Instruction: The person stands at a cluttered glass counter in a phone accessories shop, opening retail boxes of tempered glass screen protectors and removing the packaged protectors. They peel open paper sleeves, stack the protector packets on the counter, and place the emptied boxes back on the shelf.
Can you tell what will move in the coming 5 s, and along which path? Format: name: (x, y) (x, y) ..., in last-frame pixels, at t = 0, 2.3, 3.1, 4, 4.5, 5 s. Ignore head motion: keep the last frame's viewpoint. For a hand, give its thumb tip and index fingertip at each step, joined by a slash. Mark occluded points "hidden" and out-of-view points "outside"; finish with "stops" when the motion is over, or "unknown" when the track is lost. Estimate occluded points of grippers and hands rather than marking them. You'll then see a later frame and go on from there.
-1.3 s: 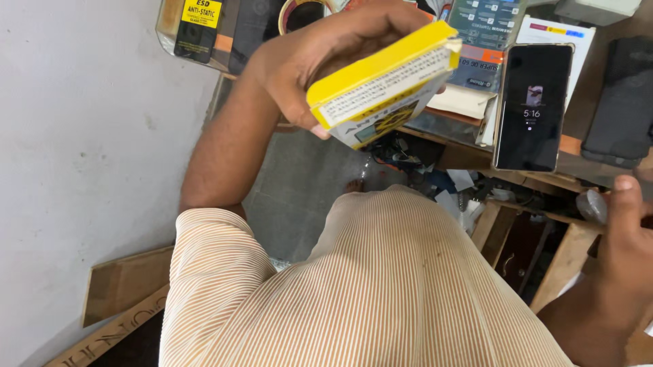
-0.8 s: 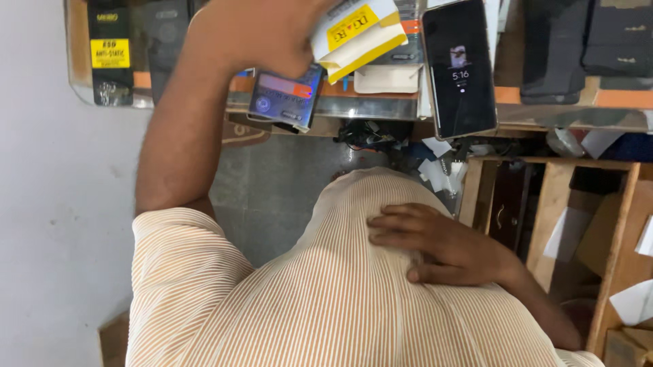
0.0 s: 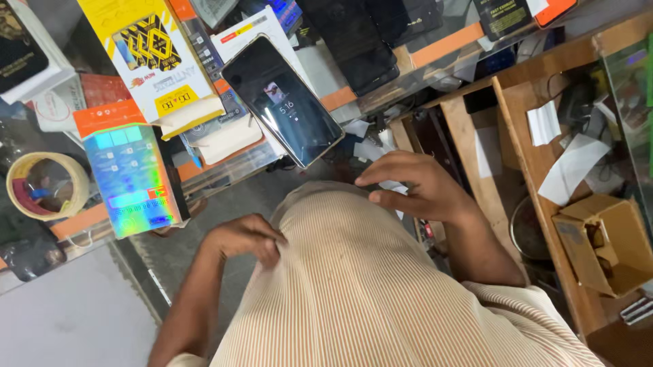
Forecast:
orange and holographic screen protector box: (131, 168) (131, 168) (95, 217) (166, 300) (214, 336) outside
left hand: (284, 245)/(299, 241) (280, 208)/(276, 211) (256, 211)/(263, 197) (227, 230)/(232, 164) (270, 272)/(244, 207) (206, 300)/(208, 231)

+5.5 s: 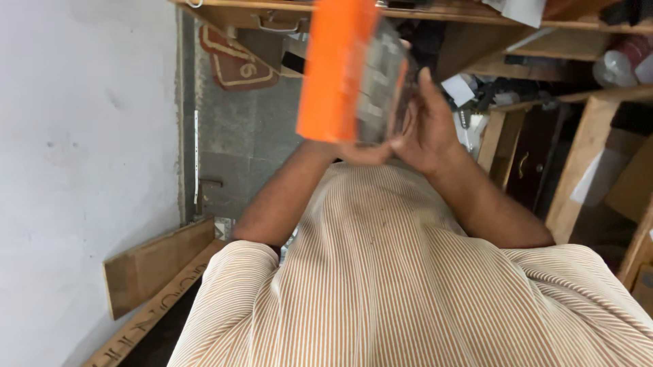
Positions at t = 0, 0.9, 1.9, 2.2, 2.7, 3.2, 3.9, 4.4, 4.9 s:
orange and holographic screen protector box: (352, 76) (322, 62) (432, 140) (386, 96) (351, 83) (336, 61) outside hidden hidden
stack of black screen protector packets with a white sleeve: hidden (400, 117) hidden hidden (423, 127) (427, 123) (425, 95) (447, 85) (337, 77)
black and gold Crown screen protector packet: hidden hidden hidden hidden hidden hidden (426, 98) (449, 89) (334, 79)
left hand: (399, 136)/(394, 67) (345, 102)/(363, 41) (443, 152)/(445, 95) (412, 151)/(422, 82) (390, 153)/(407, 101) (404, 132)/(412, 47) outside outside (329, 94)/(381, 78)
right hand: (417, 89)/(384, 83) (422, 97)/(392, 87) (436, 96)/(415, 84) (441, 97)/(412, 84) (430, 116)/(409, 94) (429, 121)/(423, 92) (446, 111)/(460, 82) (475, 103)/(498, 68) (354, 137)/(340, 134)

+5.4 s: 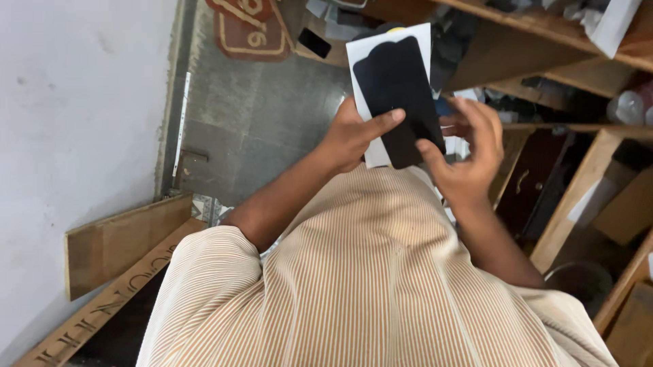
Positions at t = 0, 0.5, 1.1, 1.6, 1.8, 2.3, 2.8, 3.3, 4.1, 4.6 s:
stack of black screen protector packets with a white sleeve: (393, 97) (330, 95) (277, 71) (285, 67) (293, 72) (296, 67) (308, 82) (269, 75) (283, 86) (249, 83)
black and gold Crown screen protector packet: (400, 100) (362, 86) (346, 39) (347, 48) (357, 57) (414, 34) (367, 38) outside (414, 39) (389, 93)
left hand: (397, 116)/(403, 98) (362, 119)/(346, 80) (282, 88)/(292, 69) (301, 79)/(300, 65) (311, 85)/(311, 69) (312, 80)/(311, 69) (323, 107)/(315, 87) (272, 83)/(282, 65) (282, 87)/(299, 77) (276, 94)/(269, 83)
right hand: (420, 143)/(458, 105) (368, 138)/(376, 86) (363, 64)/(353, 42) (374, 80)/(347, 52) (382, 88)/(359, 60) (408, 56)/(403, 36) (376, 53)/(374, 54) outside (401, 54)/(413, 19) (383, 107)/(381, 87)

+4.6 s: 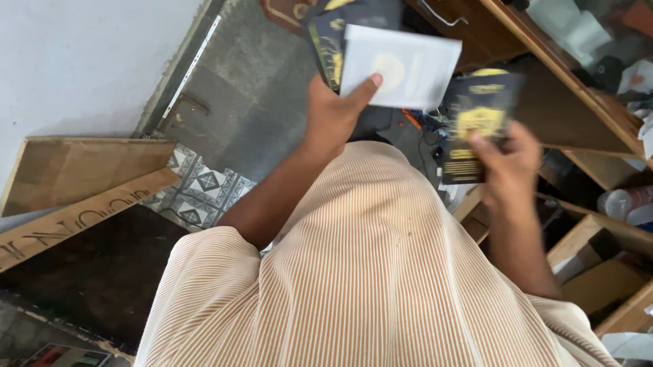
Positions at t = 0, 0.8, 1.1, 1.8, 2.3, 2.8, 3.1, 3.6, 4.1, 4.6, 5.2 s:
stack of black screen protector packets with a white sleeve: (352, 56) (376, 91) (384, 105) (375, 98) (390, 111) (361, 95) (336, 70) (341, 33) (369, 82) (383, 79) (345, 67)
black and gold Crown screen protector packet: (480, 124) (449, 127) (441, 144) (473, 130) hidden hidden hidden (537, 49) (509, 75) (485, 97) (462, 104)
left hand: (376, 79)/(369, 65) (392, 101)/(393, 86) (401, 121)/(398, 103) (393, 106)/(388, 103) (410, 154)/(413, 114) (403, 130)/(397, 109) (369, 92)/(355, 82) (354, 36)/(352, 19) (378, 88)/(374, 72) (392, 86)/(383, 71) (378, 89)/(361, 68)
right hand: (468, 134)/(473, 115) (447, 116)/(446, 104) (442, 129)/(438, 118) (464, 124)/(472, 110) (468, 162)/(467, 155) (460, 156)/(462, 146) (464, 154)/(472, 145) (526, 42)/(538, 21) unknown

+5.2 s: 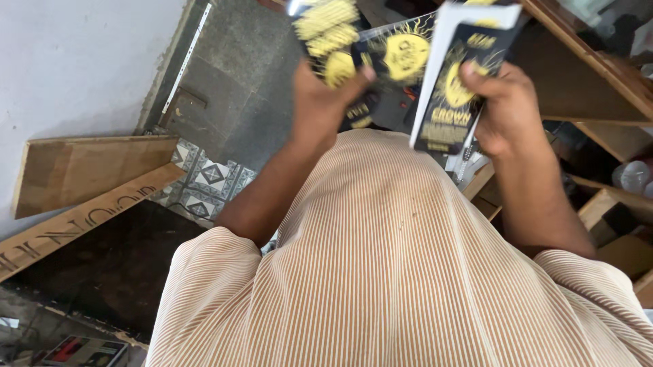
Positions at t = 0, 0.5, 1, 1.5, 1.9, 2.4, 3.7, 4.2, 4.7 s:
stack of black screen protector packets with a white sleeve: (332, 53) (334, 47) (346, 66) (413, 148) (452, 147) (498, 157) (505, 210) (504, 180) (556, 228)
black and gold Crown screen protector packet: (462, 87) (435, 103) (475, 91) (441, 147) (442, 171) (502, 194) (503, 213) (503, 182) (555, 230)
left hand: (369, 75)/(350, 52) (359, 59)/(340, 37) (304, 31)/(365, 49) (388, 153)/(411, 128) (490, 104)/(502, 101) (520, 88)/(524, 118) (448, 214)/(477, 228) (463, 193)/(490, 191) (530, 233)/(534, 232)
right hand: (465, 68)/(449, 63) (425, 94)/(420, 82) (484, 73)/(476, 58) (433, 158)/(444, 131) (454, 158)/(454, 143) (512, 183)/(513, 163) unknown

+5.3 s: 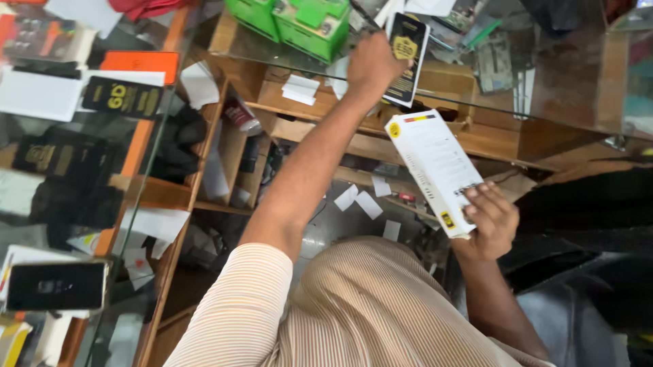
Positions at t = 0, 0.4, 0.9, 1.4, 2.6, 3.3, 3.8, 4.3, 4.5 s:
stack of black screen protector packets with a white sleeve: (404, 58) (391, 79) stops
black and gold Crown screen protector packet: (405, 58) (395, 79) stops
white GLASS screen protector box: (437, 171) (376, 224) (281, 256) (289, 279) (244, 264) (157, 229) (81, 198) stops
stack of Crown screen protectors with white paper sleeves: hidden hidden hidden hidden (344, 224) (336, 203) (321, 275) (341, 243) (377, 185)
left hand: (417, 58)/(394, 36) (353, 247)/(378, 174) (273, 293)/(237, 256) (277, 316)/(244, 276) (235, 297)/(207, 258) unknown
right hand: (454, 201)/(469, 203) (399, 230)/(394, 219) (302, 244)/(283, 226) (302, 267)/(278, 248) (352, 219)/(334, 207) (339, 193)/(321, 188) (331, 281)/(318, 243) (364, 247)/(374, 206) (400, 189)/(407, 172)

